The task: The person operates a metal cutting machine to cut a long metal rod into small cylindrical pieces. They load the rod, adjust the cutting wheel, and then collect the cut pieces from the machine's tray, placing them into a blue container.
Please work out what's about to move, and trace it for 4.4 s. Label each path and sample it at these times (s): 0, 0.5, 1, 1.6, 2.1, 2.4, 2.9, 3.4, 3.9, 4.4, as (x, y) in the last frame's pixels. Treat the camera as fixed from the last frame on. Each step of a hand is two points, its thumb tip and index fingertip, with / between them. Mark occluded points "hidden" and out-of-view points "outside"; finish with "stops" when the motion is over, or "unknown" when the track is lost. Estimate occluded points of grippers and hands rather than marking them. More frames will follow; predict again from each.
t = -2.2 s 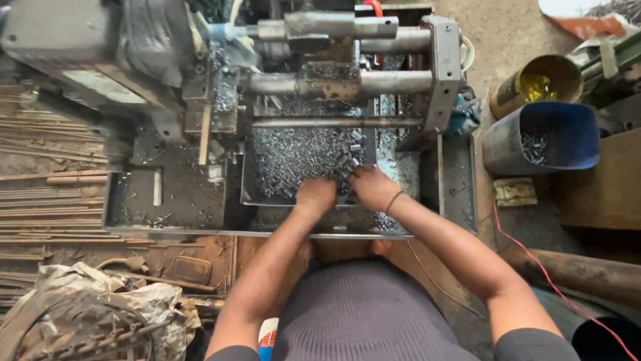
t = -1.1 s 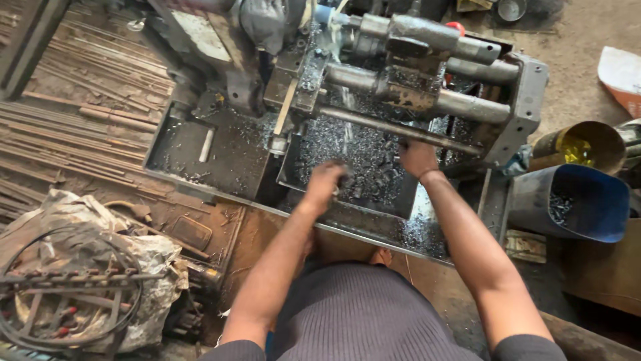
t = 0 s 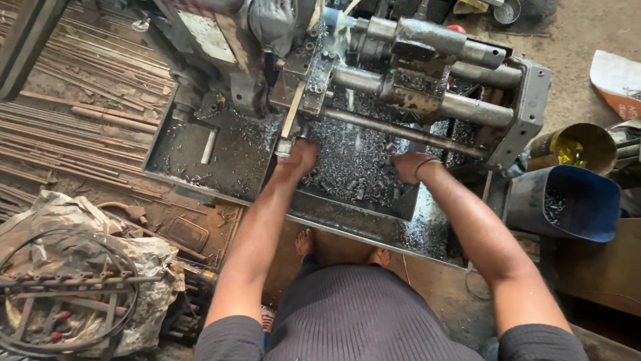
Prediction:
handful of cut metal cylinders: hidden (406, 155) (394, 150) (401, 156) (405, 168) (407, 176) (384, 162) (401, 174) (400, 191) (414, 197)
left hand: (323, 147)/(319, 143) (347, 171)/(345, 173) (354, 179)/(353, 178) (351, 183)/(349, 184) (347, 187)/(350, 177) (350, 179)/(349, 181) (348, 182)/(347, 180) (356, 167)/(357, 168) (413, 192)/(410, 181) (403, 229)/(409, 221)
right hand: (400, 174)/(394, 164) (395, 161)/(396, 157) (394, 164)/(395, 158) (394, 168)/(396, 161) (396, 170)/(398, 163) (391, 160)/(388, 161) (381, 172)/(377, 159) (394, 151)/(390, 149) (405, 166)/(392, 168) (435, 183)/(418, 177)

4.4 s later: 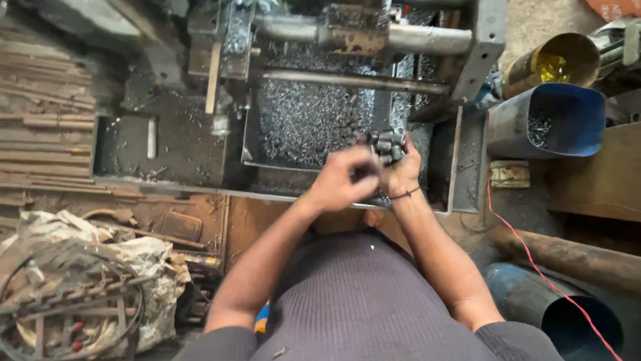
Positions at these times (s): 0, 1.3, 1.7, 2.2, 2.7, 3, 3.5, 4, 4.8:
handful of cut metal cylinders: (387, 146) (397, 160) (397, 153) (405, 166) (518, 169) outside hidden hidden hidden
left hand: (374, 183)/(379, 173) (377, 200)/(379, 190) (403, 179)/(407, 166) (407, 188)/(409, 177) (354, 165)/(354, 158) (311, 164)/(310, 159) (249, 150)/(247, 150) (310, 158)/(296, 153) (277, 138)/(265, 135)
right hand: (406, 127)/(387, 124) (417, 143)/(398, 140) (407, 144)/(387, 141) (405, 158)/(391, 149) (550, 162)/(539, 156) outside (614, 122)/(600, 117) (369, 154)/(361, 128) (364, 130)/(351, 116)

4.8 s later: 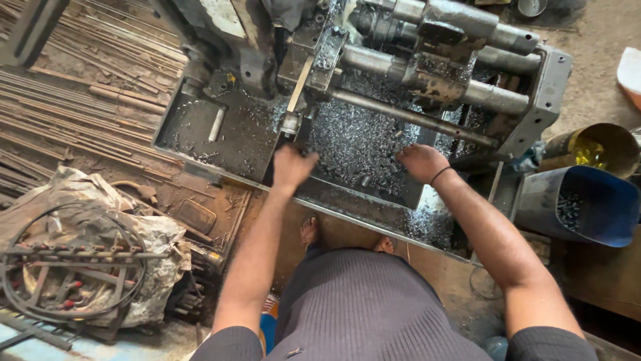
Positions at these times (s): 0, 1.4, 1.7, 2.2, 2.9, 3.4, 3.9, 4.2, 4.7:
handful of cut metal cylinders: hidden hidden (405, 136) (420, 145) (404, 143) (398, 140) (385, 150) (410, 151) (397, 159)
left hand: (319, 153)/(308, 147) (321, 159)/(309, 143) (317, 159)/(313, 153) (318, 161)/(313, 156) (313, 142)/(311, 146) (324, 142)/(315, 146) (336, 172)/(334, 166) (333, 164)/(333, 167) (332, 166)/(331, 164)
right hand: (400, 165)/(390, 150) (403, 152)/(389, 143) (395, 129)/(397, 116) (403, 130)/(400, 127) (397, 137)/(395, 141) (385, 140)/(388, 135) (383, 163)/(376, 158) (399, 159)/(398, 152) (403, 166)/(403, 164)

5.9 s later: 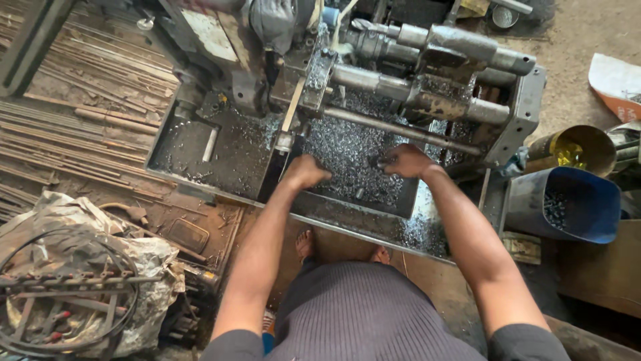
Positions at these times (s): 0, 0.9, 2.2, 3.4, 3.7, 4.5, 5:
handful of cut metal cylinders: (384, 161) (386, 159) (475, 233) hidden hidden hidden hidden
left hand: (332, 176)/(322, 169) (360, 165)/(352, 163) (502, 251)/(503, 238) (362, 191)/(357, 182) (362, 183)/(366, 176) (350, 170)/(349, 166) (313, 158)/(306, 148)
right hand: (379, 171)/(379, 156) (371, 158)/(380, 154) (480, 228)/(456, 204) (560, 222)/(558, 219) (427, 199)/(428, 188) (356, 153)/(377, 130) (381, 154)/(390, 147)

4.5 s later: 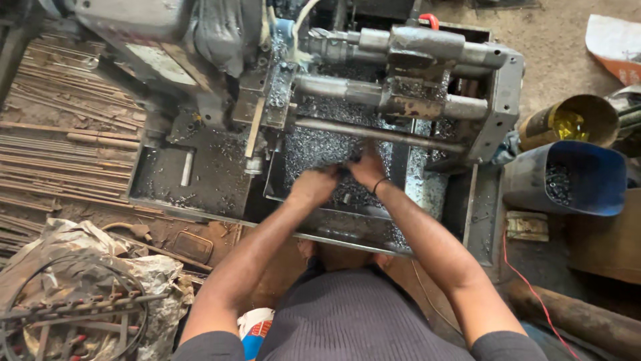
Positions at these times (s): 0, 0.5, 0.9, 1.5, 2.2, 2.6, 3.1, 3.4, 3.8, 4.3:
handful of cut metal cylinders: hidden hidden (382, 171) (373, 157) (375, 167) (383, 161) (376, 173) (371, 180) (378, 177) (387, 172)
left hand: (336, 174)/(336, 170) (296, 166)/(289, 157) (302, 173)/(297, 163) (349, 174)/(348, 176) (273, 153)/(264, 159) (300, 190)/(296, 172) (328, 190)/(327, 188) (323, 188)/(322, 188) (318, 180)/(317, 178) (317, 187)/(316, 188)
right hand: (340, 156)/(359, 130) (365, 154)/(375, 146) (379, 184)/(374, 163) (358, 161)/(360, 149) (369, 171)/(368, 160) (371, 159)/(372, 155) (380, 181)/(379, 173) (377, 189)/(378, 183) (382, 188)/(384, 184) (375, 166)/(374, 166)

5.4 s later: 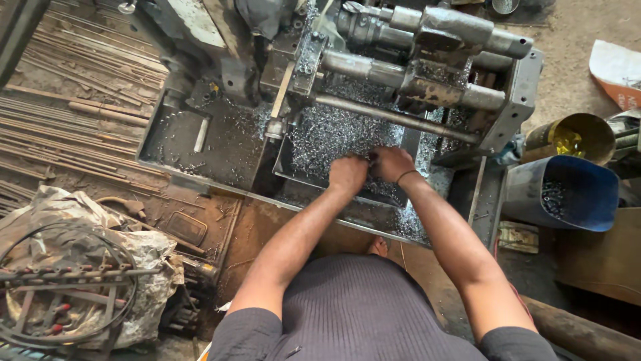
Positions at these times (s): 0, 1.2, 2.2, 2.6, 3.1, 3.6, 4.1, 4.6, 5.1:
handful of cut metal cylinders: (373, 159) (395, 155) (391, 160) (368, 155) (372, 159) (381, 165) (389, 183) outside hidden
left hand: (363, 164)/(361, 168) (362, 168)/(356, 167) (360, 162)/(357, 158) (359, 168)/(353, 167) (359, 169)/(351, 170) (350, 151)/(350, 153) (379, 170)/(377, 165) (317, 190)/(316, 186) (204, 191)/(196, 188)
right hand: (366, 168)/(366, 154) (380, 145)/(378, 136) (375, 152)/(372, 146) (357, 169)/(360, 157) (359, 169)/(369, 168) (371, 149)/(361, 146) (402, 165)/(390, 161) outside outside

